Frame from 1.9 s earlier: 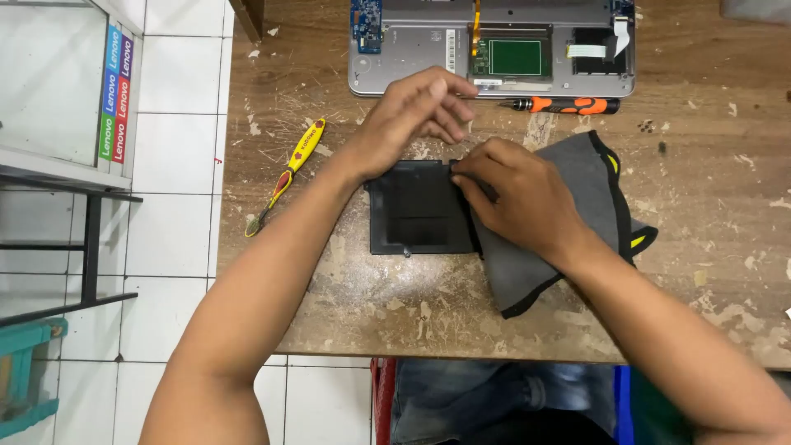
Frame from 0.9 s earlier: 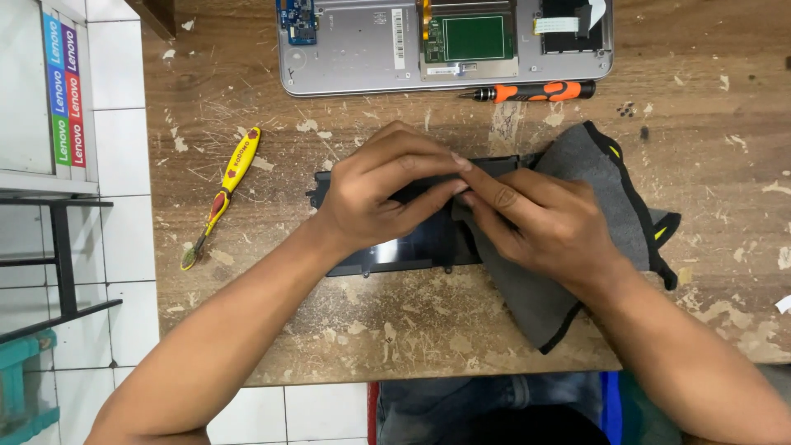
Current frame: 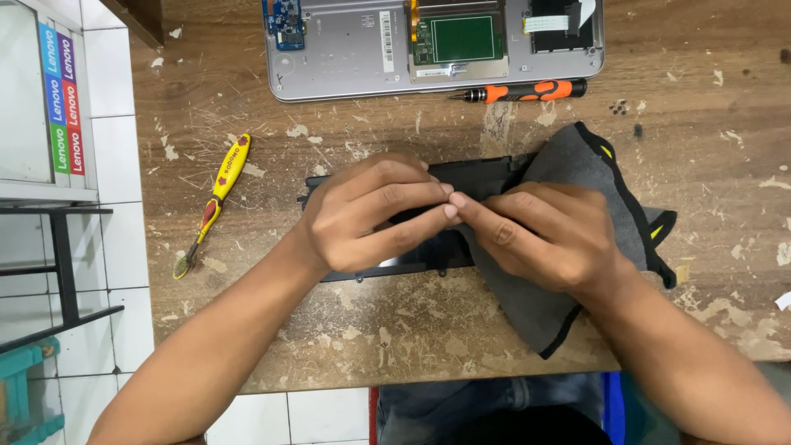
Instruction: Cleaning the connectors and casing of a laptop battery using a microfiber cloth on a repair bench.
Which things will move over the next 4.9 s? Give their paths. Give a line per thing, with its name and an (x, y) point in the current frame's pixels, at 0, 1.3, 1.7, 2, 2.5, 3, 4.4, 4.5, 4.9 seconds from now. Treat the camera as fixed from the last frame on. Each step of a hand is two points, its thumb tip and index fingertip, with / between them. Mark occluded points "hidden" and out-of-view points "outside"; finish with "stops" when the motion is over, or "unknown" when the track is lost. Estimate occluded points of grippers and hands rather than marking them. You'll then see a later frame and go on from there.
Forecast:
left hand: (445, 218)/(454, 218) (450, 223)/(456, 228) (460, 215)/(465, 217) (468, 208)/(470, 209) (472, 226)/(468, 228) (460, 252)/(471, 232) (469, 236)/(463, 223) stops
right hand: (480, 197)/(446, 198) (481, 205)/(446, 205) (482, 205)/(449, 203) (491, 196)/(451, 197) (491, 211)/(454, 208) (479, 237)/(469, 229) (486, 240)/(474, 220) stops

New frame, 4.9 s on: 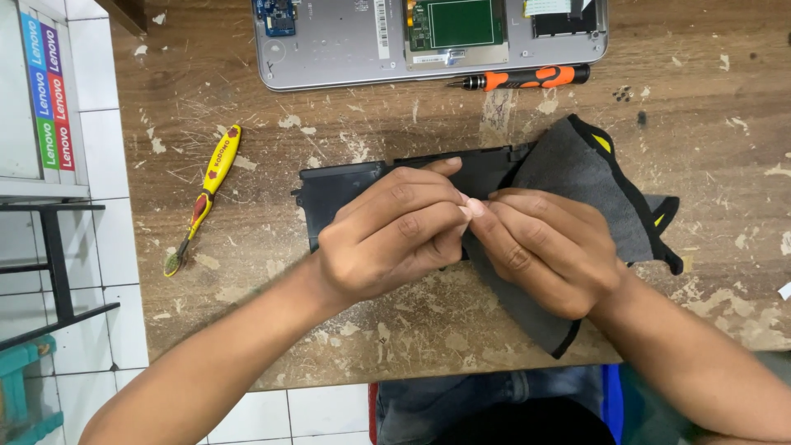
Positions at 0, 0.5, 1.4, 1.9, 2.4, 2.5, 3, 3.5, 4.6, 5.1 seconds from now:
left hand: (470, 222)/(467, 215) (472, 219)/(468, 216) (470, 216)/(466, 218) (467, 217)/(468, 217) (474, 246)/(476, 233) (472, 246)/(477, 233) (495, 259)/(469, 234) (445, 188)/(453, 172) (473, 217)/(476, 209) (454, 182)/(442, 181)
right hand: (483, 233)/(474, 213) (483, 242)/(477, 220) (485, 247)/(478, 223) (485, 246)/(478, 222) (503, 252)/(493, 230) (508, 257)/(501, 234) (515, 256)/(510, 244) (500, 239)/(504, 227) (471, 222)/(464, 212) (473, 218)/(473, 215)

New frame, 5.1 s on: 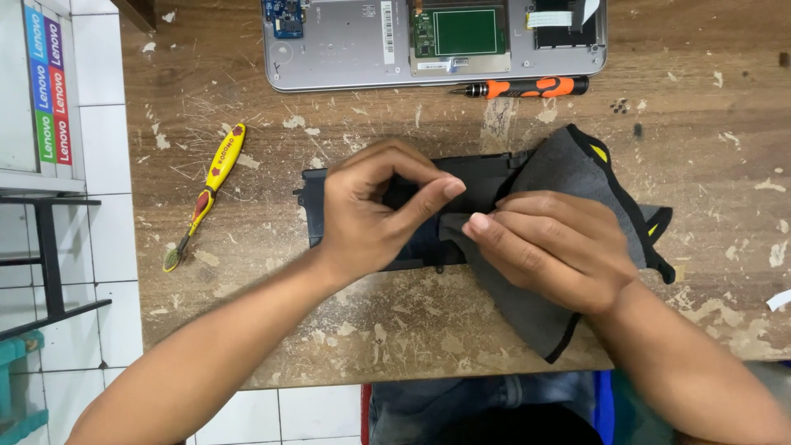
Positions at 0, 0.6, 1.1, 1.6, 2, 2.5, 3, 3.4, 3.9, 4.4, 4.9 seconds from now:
gray microfiber cloth: (564, 239) (556, 235) (520, 237) (508, 229) (509, 231) (597, 253) (550, 239) (511, 239) (523, 253) (532, 243) (532, 243)
left hand: (457, 187)/(445, 186) (399, 124)/(412, 136) (390, 115)/(402, 157) (394, 107)/(402, 155) (402, 118)/(405, 141) (409, 120)/(410, 137) (412, 123)/(411, 140) (401, 115)/(406, 145) (421, 127)/(410, 164) (427, 134)/(419, 165) (429, 135)/(416, 169)
right hand: (474, 223)/(475, 219) (449, 217)/(449, 206) (412, 214)/(411, 216) (411, 186)/(403, 180) (410, 191)/(406, 190) (541, 184)/(537, 179) (464, 171)/(460, 166) (405, 213)/(400, 216) (453, 234)/(468, 231) (593, 364)/(557, 314) (640, 280)/(587, 306)

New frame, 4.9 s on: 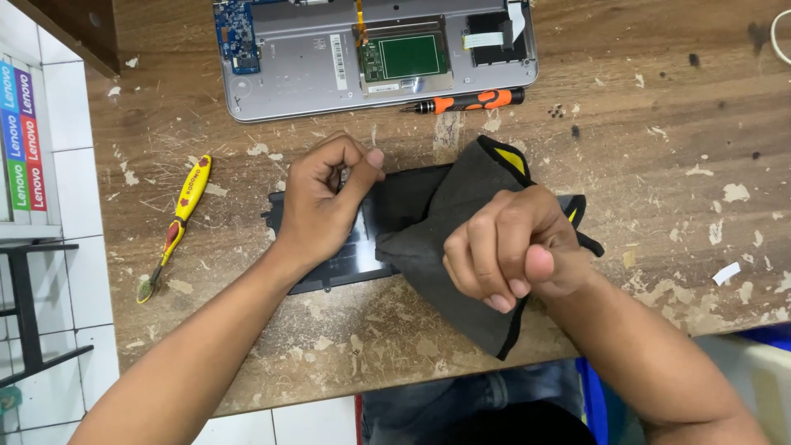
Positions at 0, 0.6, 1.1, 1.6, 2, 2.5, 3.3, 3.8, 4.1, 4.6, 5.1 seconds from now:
gray microfiber cloth: (480, 242) (480, 242) (480, 242) (480, 242) (480, 242) (480, 242) (480, 242) (480, 242) (482, 248) (468, 248) (476, 258)
right hand: (549, 264)/(521, 294) (544, 260)/(518, 302) (540, 259)/(518, 308) (506, 272)/(511, 289) (491, 282)/(501, 281) (460, 273)/(460, 257) (472, 238)/(477, 253) (447, 270)/(454, 262) (408, 255)/(409, 250) (405, 223)/(392, 214) (404, 224)/(404, 205)

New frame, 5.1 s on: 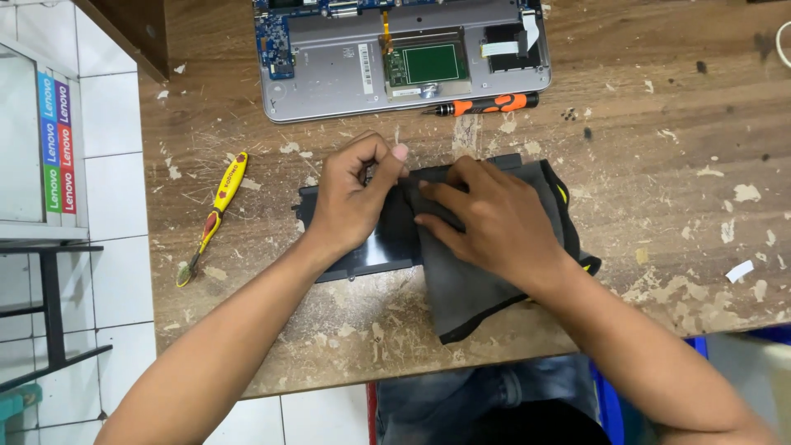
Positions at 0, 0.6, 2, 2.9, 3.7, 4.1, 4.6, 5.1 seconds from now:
gray microfiber cloth: (494, 250) (574, 261) (485, 268) (388, 268) (519, 281) (599, 264) (618, 256) (632, 268)
flat black laptop battery: (413, 219) (413, 219) (413, 219) (413, 219) (419, 219) (421, 215) (431, 218) (432, 235)
left hand: (404, 148)/(399, 181) (404, 150)/(396, 184) (350, 106)/(354, 148) (313, 93)/(331, 124) (438, 204)/(416, 163) (464, 255)/(427, 163) (483, 241)/(436, 186) (506, 254)/(462, 219)
right hand: (426, 216)/(426, 198) (546, 192)/(548, 175) (430, 206)/(422, 197) (309, 235)/(317, 226) (458, 233)/(455, 223) (570, 194)/(563, 183) (632, 182)/(618, 168) (591, 240)/(594, 226)

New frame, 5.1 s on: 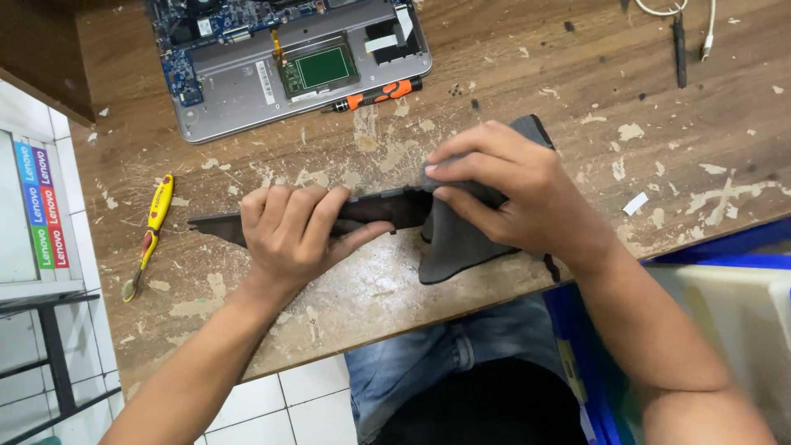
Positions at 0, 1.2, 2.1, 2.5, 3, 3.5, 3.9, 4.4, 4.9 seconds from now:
gray microfiber cloth: (480, 210) (472, 193) (473, 203) (473, 222) (501, 234) (515, 234) (516, 238) (516, 242) (509, 245)
right hand: (436, 192)/(432, 179) (422, 212)/(439, 215) (440, 200)/(441, 197) (445, 222)/(438, 230) (487, 203)/(487, 199) (480, 198)/(497, 215) (489, 196)/(493, 208) (481, 207)/(489, 214) (474, 213)/(483, 217)

